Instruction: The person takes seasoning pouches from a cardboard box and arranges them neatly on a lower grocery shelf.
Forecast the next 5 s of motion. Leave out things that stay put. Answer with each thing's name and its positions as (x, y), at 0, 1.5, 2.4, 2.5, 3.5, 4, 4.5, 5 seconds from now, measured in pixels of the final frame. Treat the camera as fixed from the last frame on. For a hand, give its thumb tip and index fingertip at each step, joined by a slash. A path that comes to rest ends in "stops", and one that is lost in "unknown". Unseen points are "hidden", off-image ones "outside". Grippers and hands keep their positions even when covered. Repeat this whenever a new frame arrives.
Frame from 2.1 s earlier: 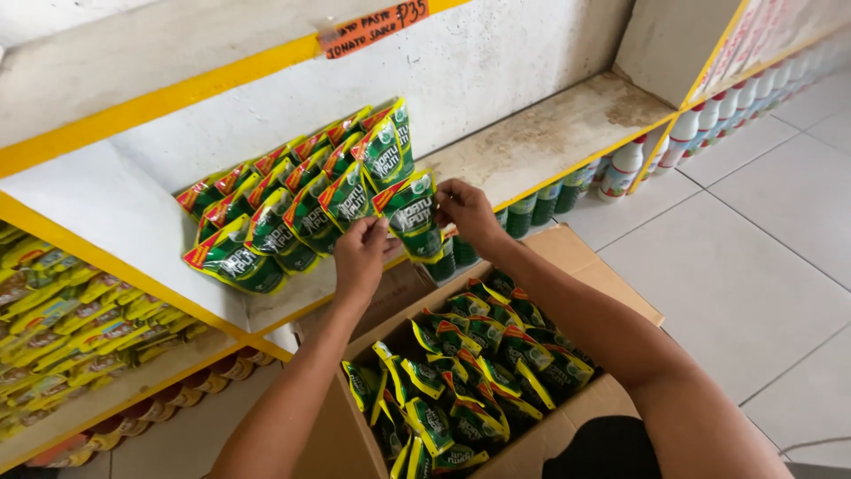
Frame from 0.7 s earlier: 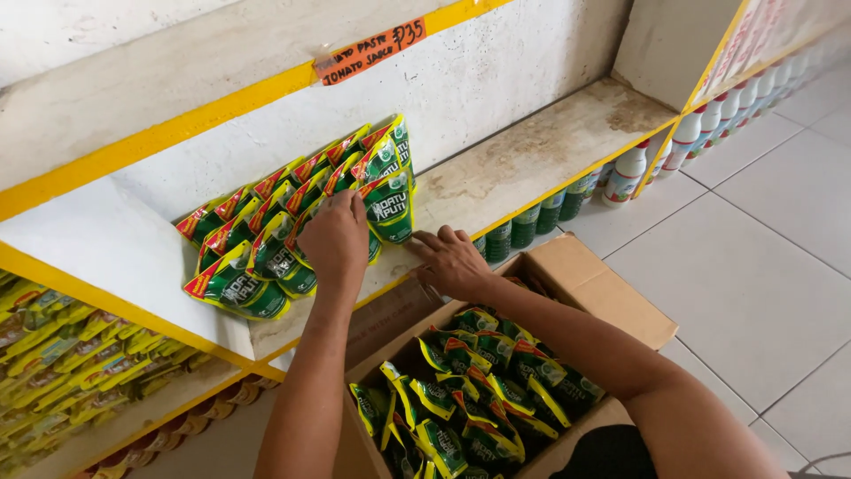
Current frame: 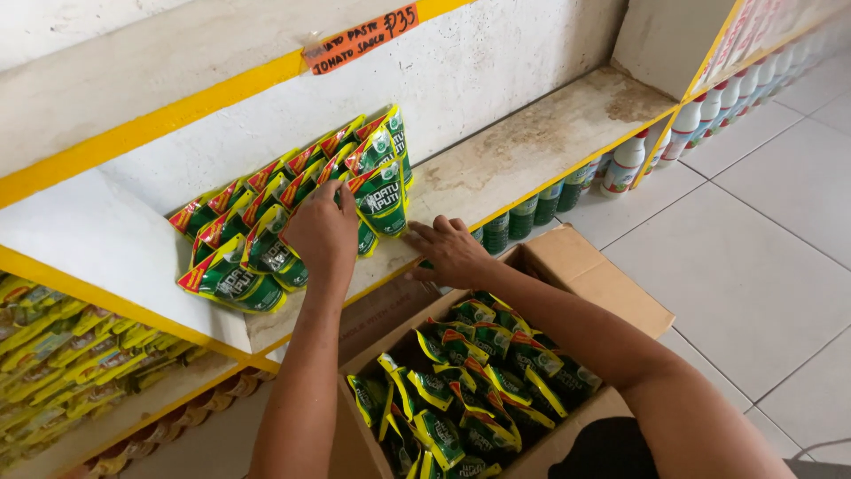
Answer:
green Datu Puti pouch: (380, 200) (359, 196) stops
green Datu Puti pouch: hidden (389, 293) (262, 285) (253, 286) (219, 303) (216, 305) (230, 311) (230, 311)
left hand: (342, 185)/(337, 189) (381, 314)/(378, 294) (242, 298)/(235, 315) (235, 302)/(225, 320) (202, 323)/(192, 327) (198, 321)/(186, 333) (233, 316)/(222, 338) (352, 331)/(343, 343)
right hand: (408, 280)/(404, 235) (400, 263)/(386, 262) (310, 309)/(310, 282) (302, 307)/(303, 279) (276, 334)/(276, 313) (269, 333)/(273, 308) (292, 316)/(288, 306) (399, 357)/(404, 340)

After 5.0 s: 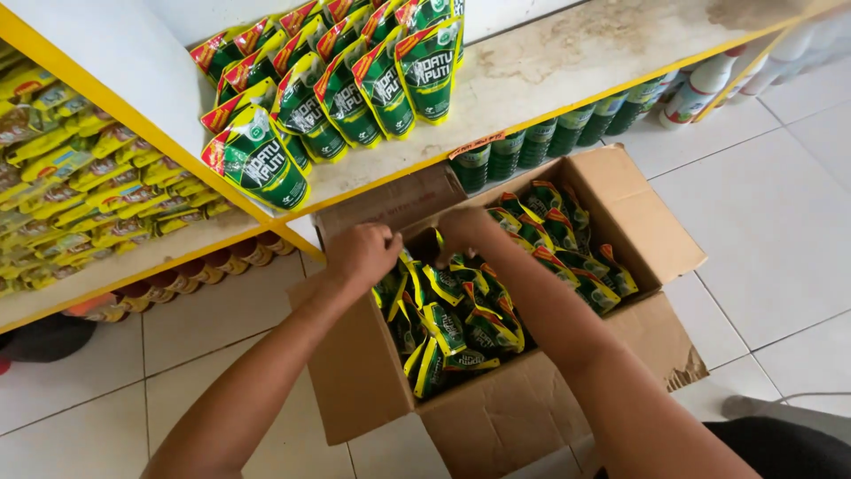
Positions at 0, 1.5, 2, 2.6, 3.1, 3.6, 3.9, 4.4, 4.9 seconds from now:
green Datu Puti pouch: hidden (423, 175) (381, 161) (329, 148) (326, 149) (315, 148) (315, 148) (320, 148) (314, 143)
left hand: (398, 232)/(387, 242) (388, 148)/(394, 147) (337, 143)/(325, 141) (283, 146)/(269, 146) (281, 146)/(265, 142) (270, 145)/(255, 139) (276, 139)/(259, 142) (304, 107)/(285, 117) (290, 100)/(277, 111)
right hand: (438, 265)/(444, 250) (452, 204)/(443, 213) (410, 193)/(407, 182) (367, 221)/(366, 190) (361, 239)/(365, 191) (361, 235)/(352, 183) (350, 237)/(350, 182) (351, 241)/(348, 187) (365, 232)/(357, 200)

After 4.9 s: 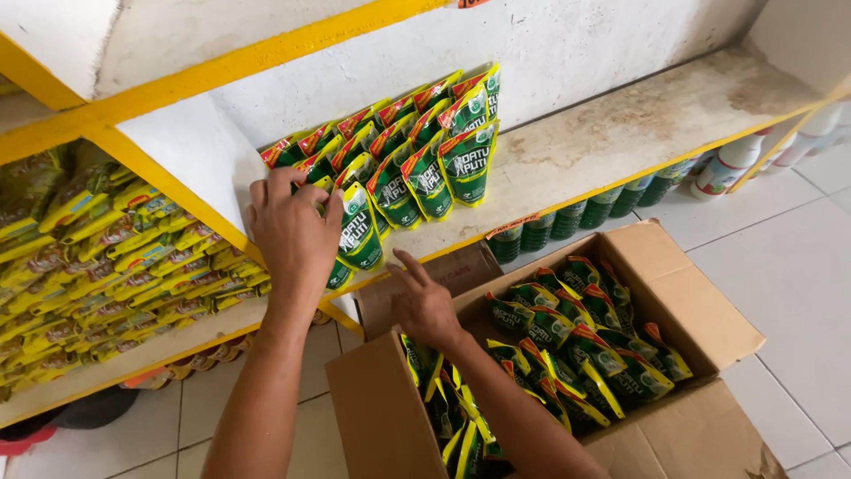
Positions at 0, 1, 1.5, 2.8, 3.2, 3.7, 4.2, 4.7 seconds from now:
green Datu Puti pouch: (356, 229) (383, 228) stops
green Datu Puti pouch: hidden (526, 300) (528, 311) (507, 248) (442, 210) (417, 217) (402, 223) (404, 221)
left hand: (339, 195)/(327, 203) (487, 303)/(485, 307) (492, 303)/(497, 279) (501, 260)/(496, 263) (428, 217)/(419, 218) (399, 220)/(390, 221) (384, 231)/(375, 235) (387, 226)/(376, 225)
right hand: (395, 304)/(389, 274) (546, 318)/(548, 306) (546, 295)/(545, 292) (512, 288)/(503, 285) (460, 249)/(459, 236) (448, 255)/(446, 239) (434, 260)/(436, 246) (429, 255)/(434, 249)

